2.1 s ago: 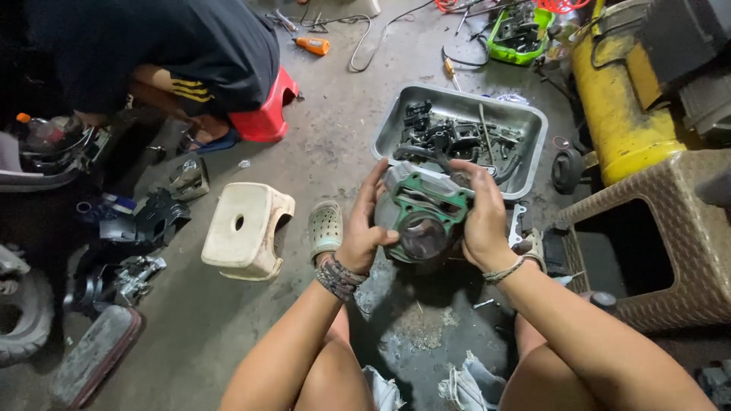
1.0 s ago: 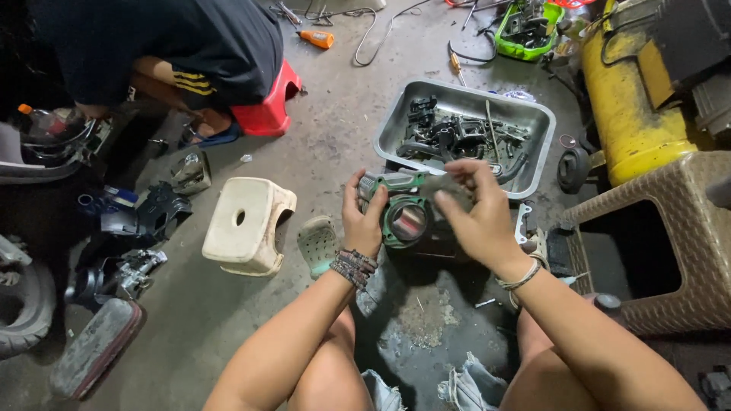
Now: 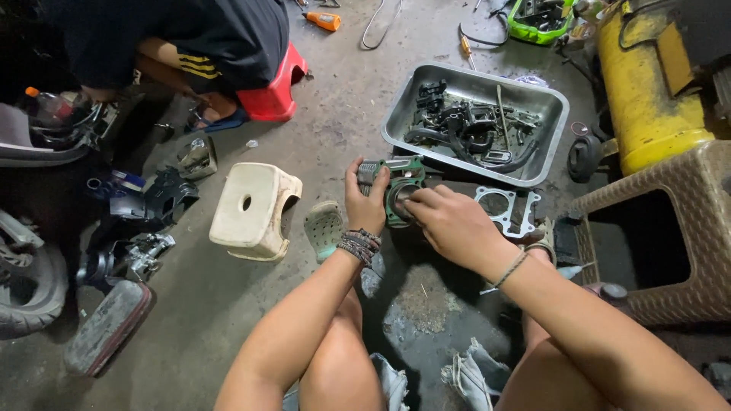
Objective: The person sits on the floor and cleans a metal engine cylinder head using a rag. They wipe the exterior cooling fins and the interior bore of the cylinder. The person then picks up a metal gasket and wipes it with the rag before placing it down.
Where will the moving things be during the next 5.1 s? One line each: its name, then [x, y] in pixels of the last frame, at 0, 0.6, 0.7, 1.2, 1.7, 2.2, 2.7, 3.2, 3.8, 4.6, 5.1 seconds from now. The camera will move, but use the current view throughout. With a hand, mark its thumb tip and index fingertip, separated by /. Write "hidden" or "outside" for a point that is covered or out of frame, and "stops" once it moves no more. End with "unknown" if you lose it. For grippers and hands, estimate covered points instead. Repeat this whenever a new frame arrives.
finned metal engine cylinder: [391, 188] [407, 185] [411, 185] [405, 183] [410, 185] [415, 190] [413, 199] [410, 214] [416, 213] [404, 208] [399, 214]
dirty gray-brown rag: [405, 201] [416, 267] [420, 259] [422, 240] [424, 222] [426, 204] [423, 267] [429, 267] [436, 268] [435, 280] [418, 281]
left hand: [385, 165]/[360, 155] [419, 179]/[378, 154] [424, 180]/[381, 153] [413, 174]/[374, 155] [420, 178]/[376, 148] [418, 204]/[389, 174] [410, 231]/[396, 148] [397, 188]/[409, 191] [374, 197]/[402, 190] [362, 185]/[405, 187] [386, 203]/[401, 179]
right hand: [423, 222]/[408, 210] [415, 221]/[420, 221] [418, 220]/[426, 220] [414, 232]/[423, 226] [412, 232]/[430, 227] [417, 222]/[421, 221] [429, 212]/[420, 210] [423, 255]/[449, 254] [429, 206]/[422, 210] [418, 246]/[413, 248] [419, 268]/[413, 254]

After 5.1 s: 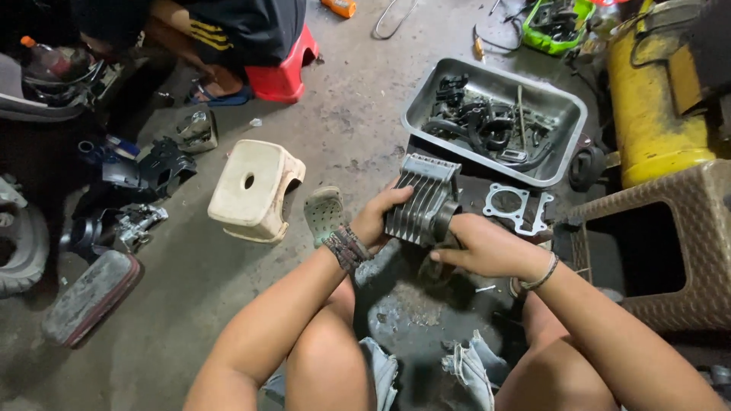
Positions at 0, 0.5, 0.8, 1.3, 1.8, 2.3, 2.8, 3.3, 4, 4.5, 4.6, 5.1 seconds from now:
finned metal engine cylinder: [423, 202] [433, 205] [417, 218] [397, 226] [389, 222] [382, 213] [390, 169] [416, 193] [425, 226] [368, 199] [366, 199] [355, 201]
dirty gray-brown rag: [435, 269] [434, 280] [448, 247] [438, 244] [428, 241] [418, 238] [460, 217] [458, 178] [471, 192] [491, 198] [470, 215] [374, 234]
left hand: [412, 189]/[427, 167] [435, 209]/[436, 190] [403, 193]/[418, 203] [377, 193]/[400, 210] [359, 179]/[397, 190] [355, 197]/[378, 194] [344, 160]/[377, 145] [370, 178]/[411, 162] [364, 195]/[430, 199] [314, 204]/[362, 175] [310, 205]/[360, 174] [304, 211]/[346, 188]
right hand: [438, 256]/[431, 243] [435, 238]/[427, 229] [440, 265]/[456, 254] [442, 252]/[435, 252] [485, 222]/[464, 205] [437, 280]/[422, 254] [439, 248]/[455, 189] [421, 235]/[443, 157] [454, 243]/[451, 157] [483, 212]/[496, 172] [462, 234]/[471, 190] [396, 251]/[379, 220]

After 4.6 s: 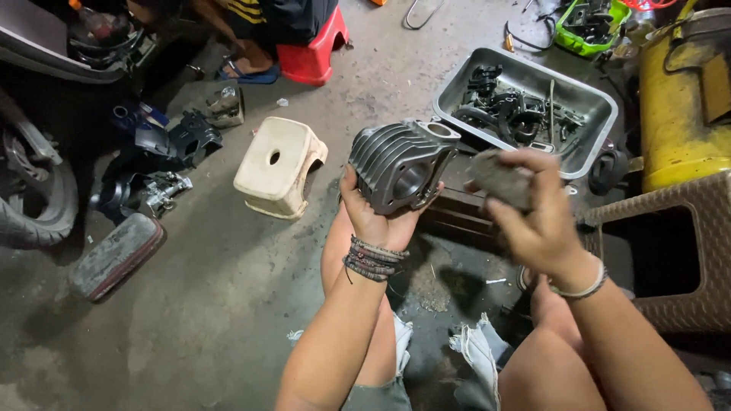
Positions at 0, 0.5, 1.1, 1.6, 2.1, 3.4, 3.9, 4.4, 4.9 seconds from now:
finned metal engine cylinder: [401, 166] [391, 165] [395, 167] [421, 170] [445, 174] [445, 177] [437, 182] [387, 171] [391, 172]
dirty gray-brown rag: [503, 183] [408, 196] [414, 189] [422, 280] [430, 259] hidden [443, 231] [417, 207] hidden
left hand: [349, 166]/[395, 143] [343, 170]/[384, 152] [344, 168]/[390, 145] [364, 167]/[405, 152] [415, 165]/[419, 133] [376, 170]/[427, 142] [375, 169]/[425, 158] [349, 173]/[391, 152] [337, 178]/[369, 156]
right hand: [492, 201]/[506, 158] [427, 215]/[414, 183] [420, 225]/[412, 190] [419, 245]/[404, 233] [426, 223]/[410, 209] [421, 239]/[415, 217] [420, 244]/[426, 254] [433, 229]/[427, 197] [409, 233]/[400, 202]

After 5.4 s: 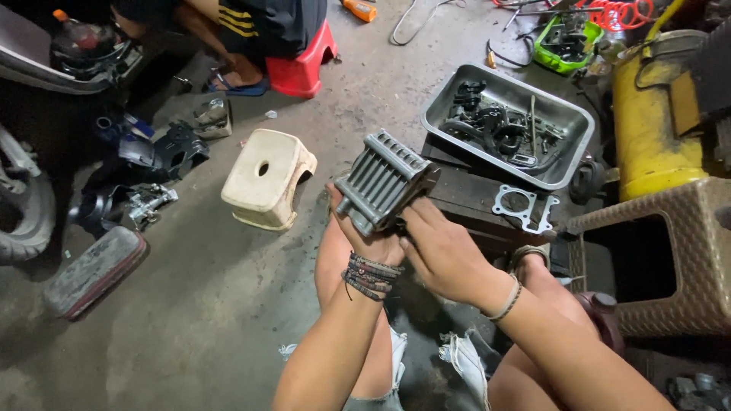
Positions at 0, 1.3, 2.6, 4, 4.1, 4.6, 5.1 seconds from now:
finned metal engine cylinder: [385, 182] [437, 203] [400, 180] [392, 178] [391, 178] [384, 177] [390, 174]
dirty gray-brown rag: hidden [447, 276] [498, 232] [417, 231] [414, 227] [429, 216] [486, 203]
left hand: [329, 181]/[377, 158] [401, 192]/[432, 168] [365, 184]/[386, 171] [369, 194]/[387, 176] [363, 191]/[384, 174] [353, 187]/[374, 174] [353, 181]/[385, 179]
right hand: [401, 240]/[396, 213] [456, 223]/[455, 217] [517, 212]/[524, 208] [411, 237]/[397, 223] [417, 236]/[400, 225] [449, 237]/[420, 216] [485, 210]/[495, 181]

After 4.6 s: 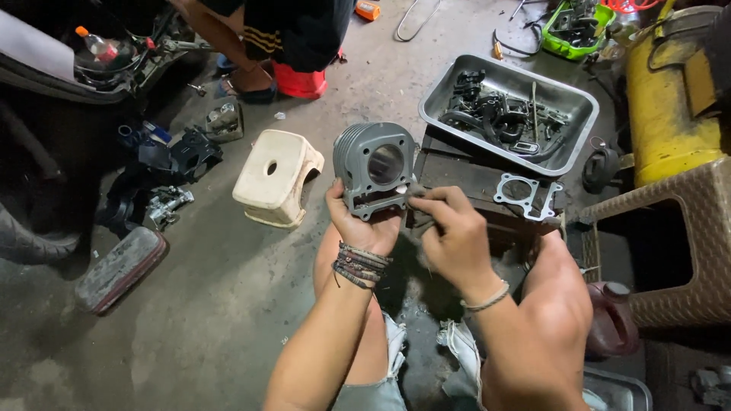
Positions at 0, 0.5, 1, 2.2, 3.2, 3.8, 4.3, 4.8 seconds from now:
finned metal engine cylinder: [376, 168] [381, 164] [393, 170] [388, 170] [403, 171] [398, 176] [385, 165] [369, 167]
dirty gray-brown rag: [419, 203] [474, 188] [433, 213] [478, 169] [420, 171] [424, 174] [468, 147] [486, 188]
left hand: [345, 179]/[366, 165] [344, 172]/[377, 170] [360, 164]/[393, 169] [346, 174]/[389, 166] [367, 167]/[402, 175] [364, 172]/[399, 181] [346, 167]/[389, 170] [328, 177]/[395, 167]
right hand: [440, 223]/[409, 204] [473, 194]/[482, 166] [424, 173]/[409, 165] [506, 140]/[485, 129] [432, 170]/[433, 134] [427, 169]/[431, 133] [497, 132]/[490, 121] [495, 172]/[507, 151]

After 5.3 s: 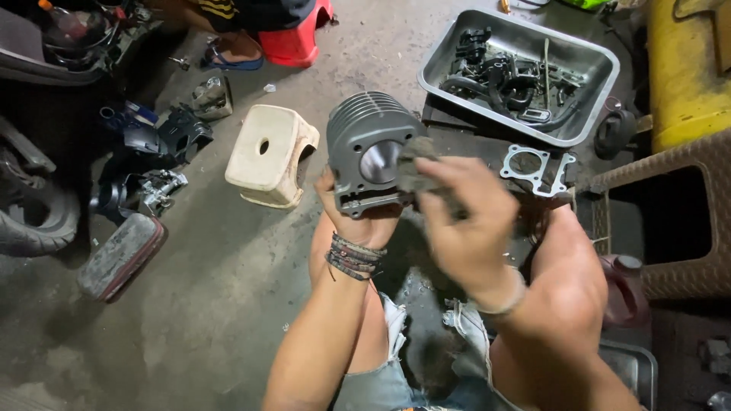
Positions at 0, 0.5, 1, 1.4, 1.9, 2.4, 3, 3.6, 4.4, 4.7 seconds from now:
finned metal engine cylinder: [371, 153] [398, 157] [351, 154] [402, 156] [414, 164] [397, 153] [394, 153] [431, 191] [480, 168] [427, 151]
dirty gray-brown rag: [420, 169] [413, 202] [463, 174] [411, 199] [431, 169] [420, 164] [463, 189] hidden hidden [446, 226]
left hand: [328, 163]/[359, 139] [344, 171]/[382, 149] [310, 164]/[365, 143] [363, 168]/[398, 174] [373, 160]/[405, 165] [357, 155]/[400, 153] [349, 152]/[386, 156] [382, 154]/[436, 165] [485, 243]/[403, 138] [393, 171]/[403, 155]
right hand: [422, 186]/[415, 163] [412, 215]/[409, 178] [487, 190]/[481, 153] [414, 218]/[378, 166] [484, 163]/[434, 174] [451, 172]/[427, 158] [478, 181]/[447, 155] [510, 141]/[456, 154] [533, 157]/[496, 158] [455, 176]/[448, 148]

